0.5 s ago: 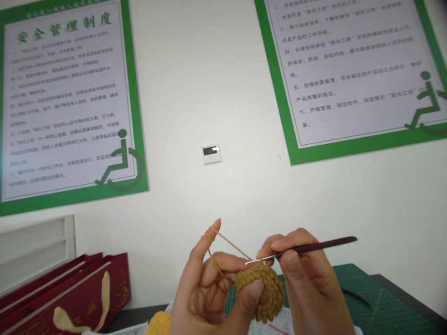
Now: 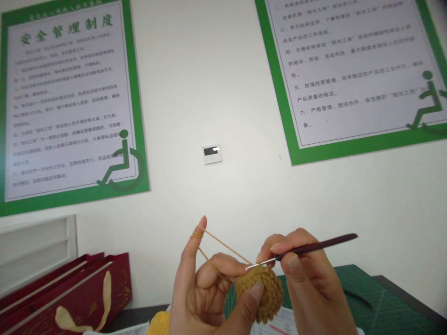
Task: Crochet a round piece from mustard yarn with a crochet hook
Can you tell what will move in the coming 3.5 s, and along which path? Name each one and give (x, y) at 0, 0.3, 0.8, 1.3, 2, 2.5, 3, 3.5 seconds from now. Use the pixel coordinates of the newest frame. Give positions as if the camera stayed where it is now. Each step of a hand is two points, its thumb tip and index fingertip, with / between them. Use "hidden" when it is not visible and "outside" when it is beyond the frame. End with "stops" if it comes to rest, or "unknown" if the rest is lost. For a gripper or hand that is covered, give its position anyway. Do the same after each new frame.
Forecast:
crochet hook with dark red handle: (300, 250) (317, 296) (316, 257) (296, 298) (284, 255) (315, 264) (287, 256) (295, 248)
round mustard crochet piece: hidden hidden (262, 310) (254, 299) (254, 303) (258, 310) (255, 303) (255, 307)
right hand: (286, 251)/(276, 258) (267, 290)/(269, 286) (311, 257)/(294, 264) (268, 280)/(258, 282) (273, 245)/(274, 267) (301, 267)/(288, 269) (276, 258)/(268, 263) (298, 248)/(282, 257)

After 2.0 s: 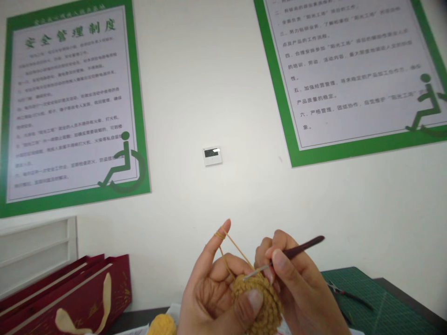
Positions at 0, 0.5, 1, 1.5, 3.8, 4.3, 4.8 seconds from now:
crochet hook with dark red handle: (285, 256) (316, 265) (288, 257) (296, 250) (299, 292) (299, 252) (294, 261)
left hand: (260, 292)/(226, 224) (259, 310)/(246, 232) (260, 291)/(238, 231) (258, 297)/(242, 236) unknown
right hand: (275, 246)/(275, 268) (302, 268)/(289, 270) (278, 259)/(269, 264) (299, 249)/(284, 259) (294, 299)/(289, 284) (298, 240)/(285, 268) (272, 264)/(270, 264)

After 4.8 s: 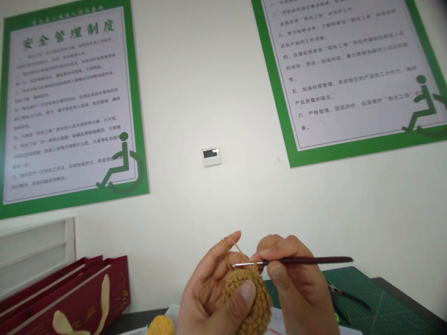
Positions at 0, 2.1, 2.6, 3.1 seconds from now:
crochet hook with dark red handle: (292, 261) (281, 258) (291, 254) (304, 251)
round mustard crochet piece: (248, 301) (254, 317) (254, 303) (254, 291)
left hand: (254, 282)/(238, 236) (264, 305)/(253, 244) unknown
right hand: (270, 264)/(268, 264) (282, 242)/(275, 271) (278, 256)/(271, 259) (292, 255)/(282, 259)

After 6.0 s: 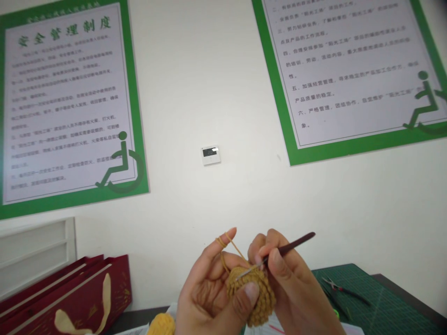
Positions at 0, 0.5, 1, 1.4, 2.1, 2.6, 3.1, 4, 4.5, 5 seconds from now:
crochet hook with dark red handle: (277, 254) (297, 296) (294, 275) (287, 259) (271, 253) (286, 253) (282, 252) (288, 250) (290, 251) (292, 248)
round mustard crochet piece: (251, 294) (246, 299) (241, 304) (242, 309) (238, 302) (247, 292) (253, 294) (254, 295) hidden hidden
right hand: (273, 250)/(266, 266) (267, 289)/(263, 282) (281, 285)/(271, 280) (294, 255)/(278, 271) (268, 245)/(264, 267) (269, 254)/(265, 258) (270, 251)/(264, 260) (279, 252)/(270, 257) (278, 253)/(270, 258) (274, 250)/(267, 255)

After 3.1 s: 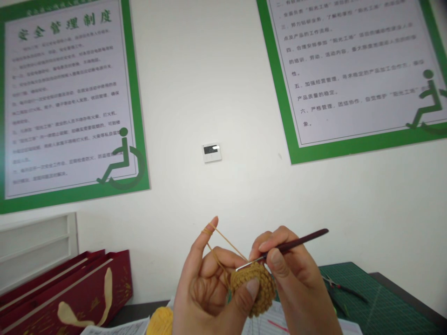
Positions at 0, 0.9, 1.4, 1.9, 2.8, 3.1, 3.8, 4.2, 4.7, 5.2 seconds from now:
crochet hook with dark red handle: (282, 248) (289, 246) (291, 247) (292, 245) (311, 276) (318, 321) (309, 275) (272, 258) (315, 281) (298, 282)
round mustard crochet piece: (253, 288) (254, 290) hidden hidden (241, 283) (254, 312) (250, 320) (239, 316) (245, 320) (241, 312)
right hand: (271, 247)/(264, 255) (279, 248)/(270, 253) (279, 250)/(271, 253) (275, 246)/(268, 251) (264, 260)/(261, 261) (279, 290)/(277, 290) (296, 276)/(282, 280) (273, 245)/(266, 269) (296, 279)/(283, 281) (260, 269)/(259, 276)

